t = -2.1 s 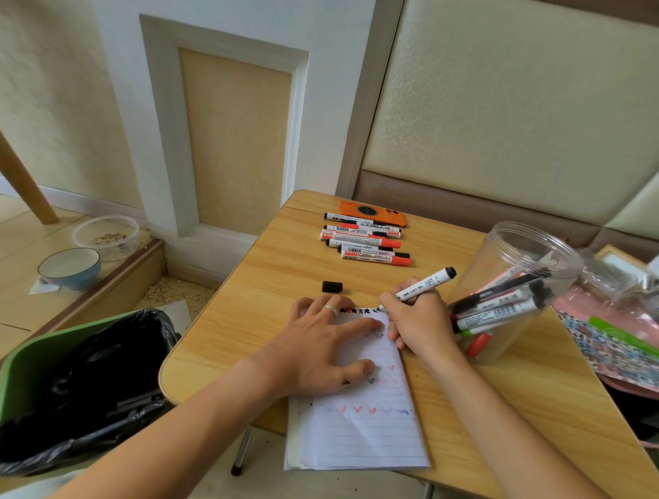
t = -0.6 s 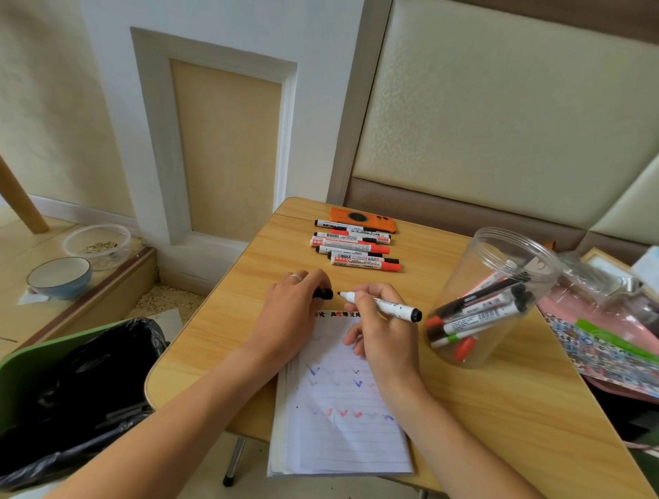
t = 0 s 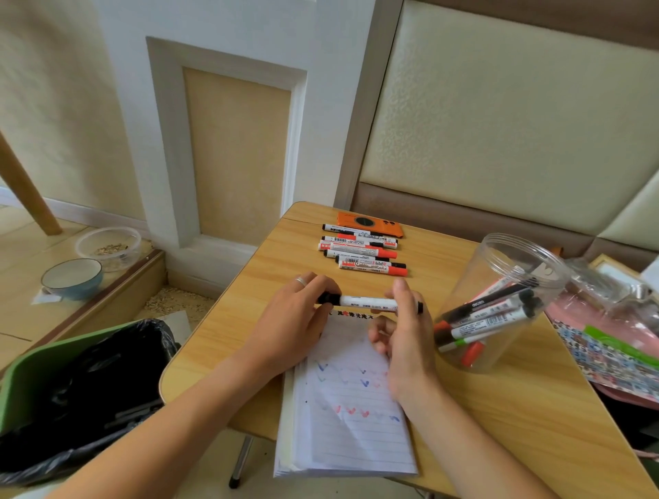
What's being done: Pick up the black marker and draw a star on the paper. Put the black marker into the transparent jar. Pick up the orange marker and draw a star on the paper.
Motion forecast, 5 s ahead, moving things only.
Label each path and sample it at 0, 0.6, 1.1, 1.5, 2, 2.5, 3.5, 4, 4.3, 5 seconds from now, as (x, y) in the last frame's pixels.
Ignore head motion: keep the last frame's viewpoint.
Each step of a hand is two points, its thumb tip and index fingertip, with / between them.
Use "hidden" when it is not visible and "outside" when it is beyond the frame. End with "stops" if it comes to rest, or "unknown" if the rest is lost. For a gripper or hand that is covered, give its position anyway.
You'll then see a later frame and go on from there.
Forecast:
black marker: (373, 302) (353, 314) (355, 311) (433, 257) (533, 223) hidden hidden hidden hidden hidden
black marker cap: (329, 298) (316, 317) (317, 313) (392, 279) (482, 235) hidden hidden hidden hidden hidden
orange marker: (372, 268) (372, 268) (372, 268) (372, 268) (372, 268) (372, 268) (372, 268) (363, 273) (374, 278) (370, 326)
orange marker cap: (397, 272) (397, 272) (397, 272) (397, 272) (397, 272) (397, 272) hidden hidden (359, 311) (347, 323)
black marker: (372, 261) (372, 261) (372, 261) (372, 261) (372, 261) (372, 261) (372, 261) (361, 268) (377, 292) (377, 292)
left hand: (328, 304)/(339, 296) (347, 324)/(356, 305) (347, 319)/(350, 305) (336, 326)/(337, 296) (339, 337)/(333, 310) (341, 338)/(336, 313) (331, 312)/(332, 299) (335, 310)/(333, 287) (356, 320)/(352, 303) (346, 317)/(339, 329)
right hand: (394, 281)/(383, 296) (364, 301)/(367, 316) (367, 298)/(368, 305) (445, 240)/(455, 234) (568, 216)/(561, 206) (500, 237)/(497, 272) (392, 263)/(383, 253) (373, 272)/(372, 263) (364, 292)/(364, 289) (357, 325)/(362, 322)

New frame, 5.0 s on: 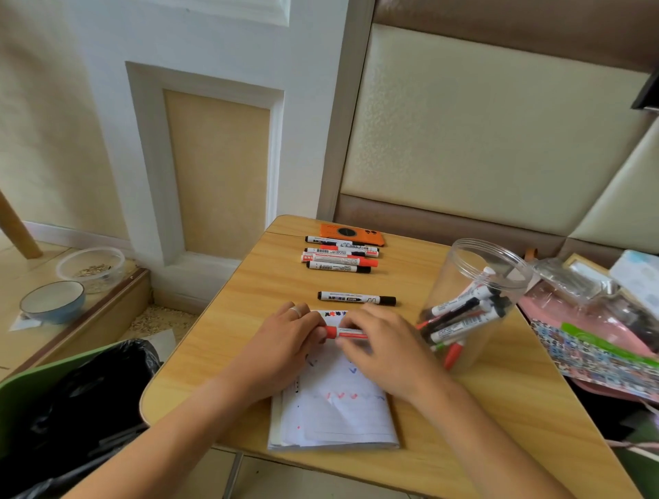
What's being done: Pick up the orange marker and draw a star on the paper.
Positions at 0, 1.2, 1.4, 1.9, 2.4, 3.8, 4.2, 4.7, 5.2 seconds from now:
orange marker: (350, 333) (334, 329) (332, 336) (332, 337) (363, 314) (347, 317) stops
orange marker cap: (328, 332) (312, 320) (290, 300) (302, 302) stops
lined paper notebook: (334, 381) (334, 381) (334, 381) (334, 381) (334, 381) (342, 406) stops
left hand: (326, 326)/(321, 338) (310, 306)/(310, 319) (298, 297)/(302, 296) (308, 294)/(307, 284) (314, 331)/(293, 297) (311, 347)/(307, 322) stops
right hand: (337, 334)/(342, 330) (318, 326)/(328, 328) (320, 335)/(329, 331) (324, 335)/(328, 330) (361, 311)/(359, 299) (318, 325)/(321, 330) stops

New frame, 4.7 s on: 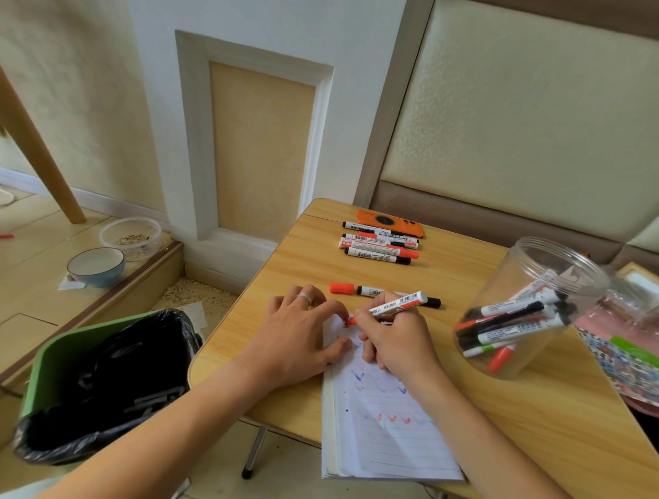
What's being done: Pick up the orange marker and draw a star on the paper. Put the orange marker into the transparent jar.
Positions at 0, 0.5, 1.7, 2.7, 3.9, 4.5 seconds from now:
orange marker: (390, 308) (389, 307) (402, 308) (400, 305) (368, 307) (375, 300)
orange marker cap: (342, 288) (342, 288) (342, 290) (352, 298) (331, 305) (337, 295)
left hand: (354, 337)/(348, 312) (353, 338)/(347, 312) (333, 295)/(339, 281) (338, 295)/(350, 291) (365, 315)/(365, 303) (369, 322)/(355, 278)
right hand: (360, 310)/(364, 318) (358, 309)/(362, 317) (369, 306)/(370, 313) (375, 297)/(373, 299) (385, 299)/(384, 310) (391, 292)/(389, 297)

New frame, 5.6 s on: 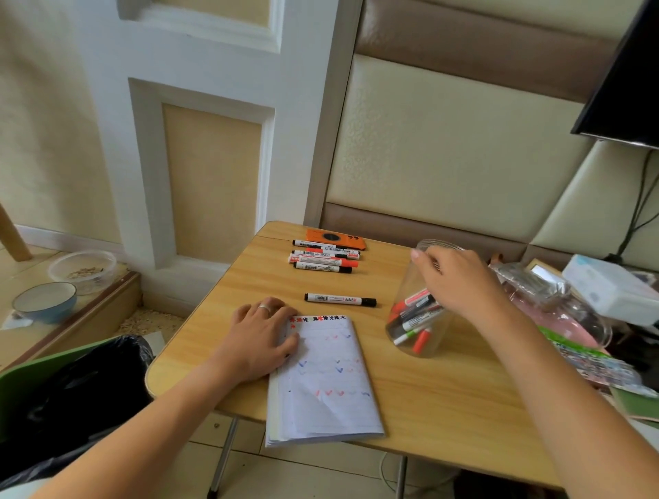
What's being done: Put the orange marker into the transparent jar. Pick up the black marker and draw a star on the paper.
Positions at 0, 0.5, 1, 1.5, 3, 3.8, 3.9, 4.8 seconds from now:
black marker: (340, 299) (332, 299) (325, 280) (327, 296) (297, 321) (297, 323) (297, 323) (339, 293)
black marker cap: (369, 301) (345, 307) (322, 313) (299, 319) (283, 316) (290, 300) stops
left hand: (298, 331)/(300, 311) (298, 334)/(296, 303) (297, 334)/(291, 307) (299, 322)/(298, 319) (280, 303)/(278, 318) (290, 296)/(291, 290) (285, 294)/(289, 288) (294, 330)/(289, 308)
right hand: (416, 250)/(424, 277) (345, 287)/(338, 279) (326, 286)/(323, 282) (323, 295)/(330, 287) (280, 320)/(298, 319) (297, 323)/(300, 326) (296, 323)/(301, 325) (313, 299)/(311, 289)

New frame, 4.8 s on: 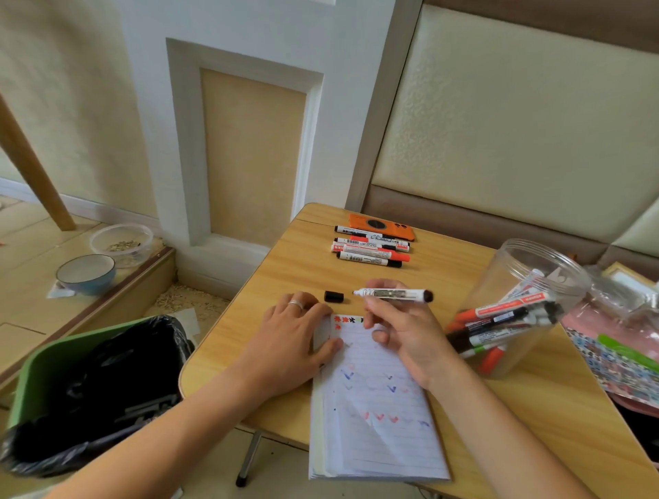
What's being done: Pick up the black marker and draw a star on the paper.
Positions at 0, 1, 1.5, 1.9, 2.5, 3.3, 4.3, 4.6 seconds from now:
black marker: (393, 294) (389, 307) (391, 305) (391, 306) (392, 305) (399, 305) (388, 308) (362, 303)
left hand: (342, 336)/(335, 307) (339, 336)/(343, 313) (339, 336)/(343, 317) (339, 337)/(342, 317) (339, 338)/(343, 317) (330, 307)/(327, 290) (339, 308)/(347, 298) (322, 300)/(329, 292)
right hand: (365, 301)/(363, 288) (355, 313)/(356, 320) (359, 310)/(360, 319) (357, 315)/(359, 321) (358, 313)/(360, 322) (365, 307)/(364, 315) (356, 300)/(362, 307) (390, 287)/(387, 299)

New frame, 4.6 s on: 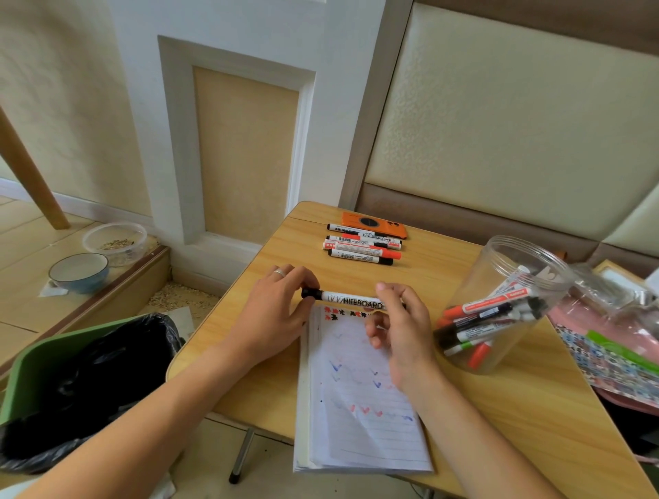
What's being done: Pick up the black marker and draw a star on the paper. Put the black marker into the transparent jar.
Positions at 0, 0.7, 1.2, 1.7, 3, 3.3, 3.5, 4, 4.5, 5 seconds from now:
black marker: (350, 299) (340, 313) (338, 311) (467, 234) hidden hidden hidden hidden hidden hidden
black marker cap: (311, 293) (302, 308) (303, 307) (422, 261) hidden hidden hidden hidden hidden hidden
black marker: (360, 256) (360, 256) (360, 256) (360, 256) (360, 256) (360, 256) (360, 256) (352, 267) (356, 284) (351, 291)
orange marker: (361, 249) (361, 249) (361, 249) (361, 249) (361, 249) (361, 249) (361, 249) (349, 253) (349, 267) (352, 269)
left hand: (311, 296)/(317, 289) (336, 316)/(336, 309) (337, 311)/(334, 309) (325, 328)/(323, 288) (328, 324)/(331, 306) (337, 314)/(328, 306) (335, 316)/(329, 305) (334, 316)/(328, 304) (334, 323)/(343, 316) (332, 321)/(340, 314)
right hand: (379, 284)/(376, 295) (354, 297)/(358, 323) (354, 296)/(353, 316) (474, 207)/(489, 206) (428, 242)/(426, 243) (376, 269)/(370, 248) (374, 260)/(372, 229) (372, 265)/(363, 250) (369, 286)/(368, 277) (371, 287)/(376, 301)

